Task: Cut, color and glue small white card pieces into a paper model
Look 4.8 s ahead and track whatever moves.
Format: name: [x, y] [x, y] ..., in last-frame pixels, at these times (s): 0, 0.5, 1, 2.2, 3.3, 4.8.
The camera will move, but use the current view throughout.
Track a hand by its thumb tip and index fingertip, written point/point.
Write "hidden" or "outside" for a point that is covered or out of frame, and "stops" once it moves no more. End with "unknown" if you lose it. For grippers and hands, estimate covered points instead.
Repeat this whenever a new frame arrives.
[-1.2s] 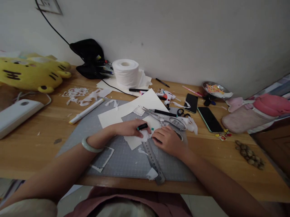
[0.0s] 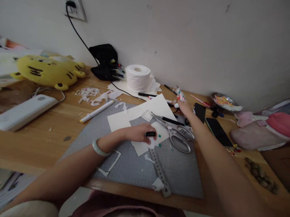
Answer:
white hot glue gun: hidden [189, 101] [180, 123] [170, 129] [183, 118] [183, 109]
left hand: [149, 144]/[155, 140] [151, 145]/[148, 140] stops

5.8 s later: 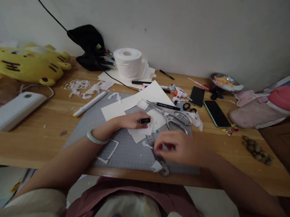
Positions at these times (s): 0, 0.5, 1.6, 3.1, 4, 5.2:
right hand: [157, 144]/[155, 140] [158, 132]/[156, 131] [155, 131]/[153, 132] [157, 135]/[149, 132] [156, 137]/[149, 133] [182, 109]/[179, 108]

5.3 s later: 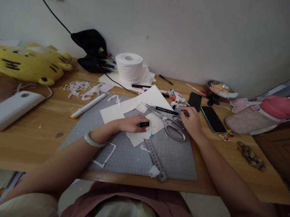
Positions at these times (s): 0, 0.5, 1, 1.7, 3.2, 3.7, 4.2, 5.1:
white hot glue gun: [177, 98] [176, 96] [175, 101] [173, 111] [164, 118] [175, 111] [176, 106] [179, 97]
right hand: [182, 112]/[180, 111] [174, 97]/[176, 105] unknown

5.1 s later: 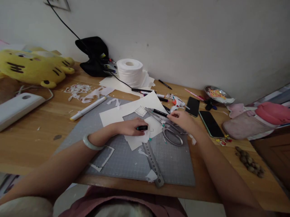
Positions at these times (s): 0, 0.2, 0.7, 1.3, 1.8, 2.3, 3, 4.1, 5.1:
right hand: [169, 116]/[170, 119] [162, 123]/[166, 126] [163, 127]/[164, 127] [163, 128]/[164, 128] [157, 135]/[155, 135] [155, 135]/[152, 136] [156, 133]/[152, 136] [154, 136]/[149, 136] [155, 136]/[148, 136]

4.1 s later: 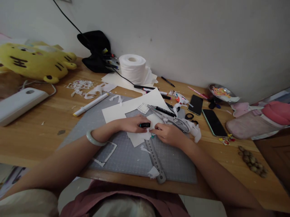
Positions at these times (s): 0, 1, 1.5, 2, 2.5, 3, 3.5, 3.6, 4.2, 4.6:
white hot glue gun: [180, 99] [180, 99] [180, 99] [180, 99] [180, 99] [180, 99] [179, 98] [179, 97] [195, 93] [175, 121]
right hand: [156, 134]/[151, 133] [157, 133]/[150, 133] [158, 131]/[151, 132] [159, 129]/[153, 132] [159, 129]/[154, 133] [159, 129]/[154, 133] [177, 99]/[181, 102] [176, 100]/[181, 101] [184, 101]/[184, 103] [169, 122]/[174, 121]

